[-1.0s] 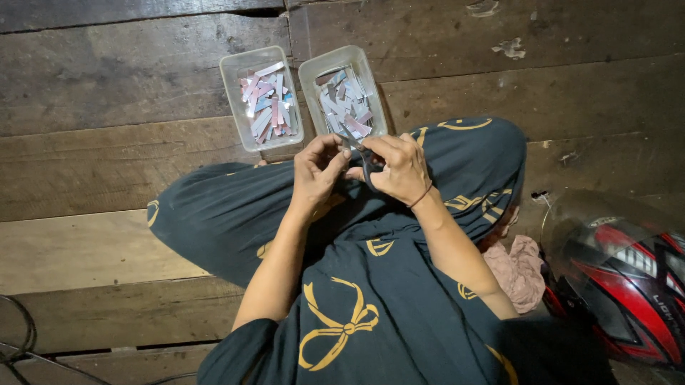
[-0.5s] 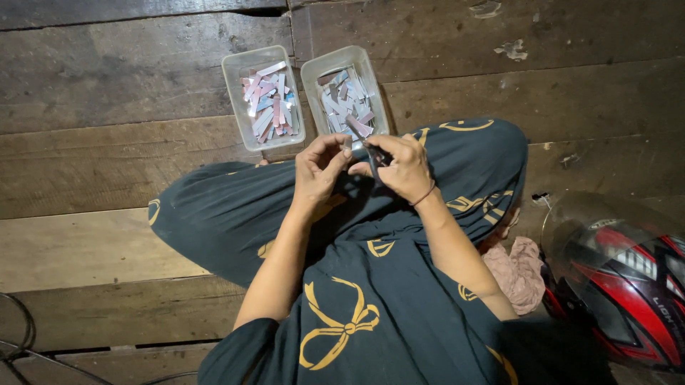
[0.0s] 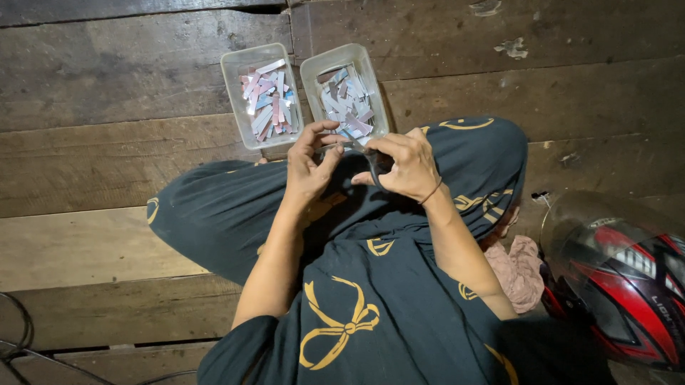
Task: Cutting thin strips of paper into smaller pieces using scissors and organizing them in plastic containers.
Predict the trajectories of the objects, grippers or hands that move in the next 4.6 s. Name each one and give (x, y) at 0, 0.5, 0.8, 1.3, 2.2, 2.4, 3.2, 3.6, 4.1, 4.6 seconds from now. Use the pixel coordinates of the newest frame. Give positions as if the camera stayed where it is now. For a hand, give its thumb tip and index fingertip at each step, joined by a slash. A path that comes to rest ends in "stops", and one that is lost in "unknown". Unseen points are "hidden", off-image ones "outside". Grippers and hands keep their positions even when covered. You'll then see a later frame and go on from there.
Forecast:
left hand: (342, 146)/(338, 122) (342, 149)/(340, 127) (340, 150)/(337, 128) (340, 151)/(337, 130) (330, 136)/(324, 129) (333, 137)/(328, 127) (347, 151)/(333, 131) (349, 150)/(334, 132) (346, 147)/(337, 137) (346, 148)/(334, 130)
right hand: (353, 180)/(366, 151) (354, 179)/(367, 151) (354, 180)/(367, 152) (354, 180)/(367, 154) (352, 166)/(358, 152) (350, 174)/(360, 153) (348, 174)/(363, 147) (351, 172)/(364, 147) (354, 167)/(367, 143) (353, 175)/(365, 153)

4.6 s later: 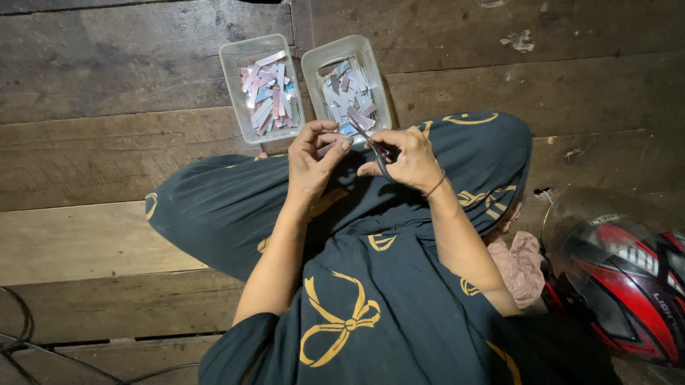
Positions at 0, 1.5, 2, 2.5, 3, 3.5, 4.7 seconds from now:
black-handled scissors: (374, 148) (383, 142) (407, 136) (404, 137) (399, 141) (390, 139) (369, 152)
small grey paper strip: hidden hidden hidden hidden hidden (349, 118) (352, 149)
left hand: (348, 143)/(336, 124) (320, 127)/(310, 118) (369, 118)/(371, 119) (361, 114)/(361, 113) (347, 119)/(349, 109) (350, 128)/(348, 111) (355, 142)/(355, 135)
right hand: (355, 171)/(368, 148) (364, 161)/(381, 138) (384, 146)/(401, 125) (384, 146)/(398, 127) (379, 148)/(394, 129) (370, 154)/(385, 134) (352, 172)/(370, 144)

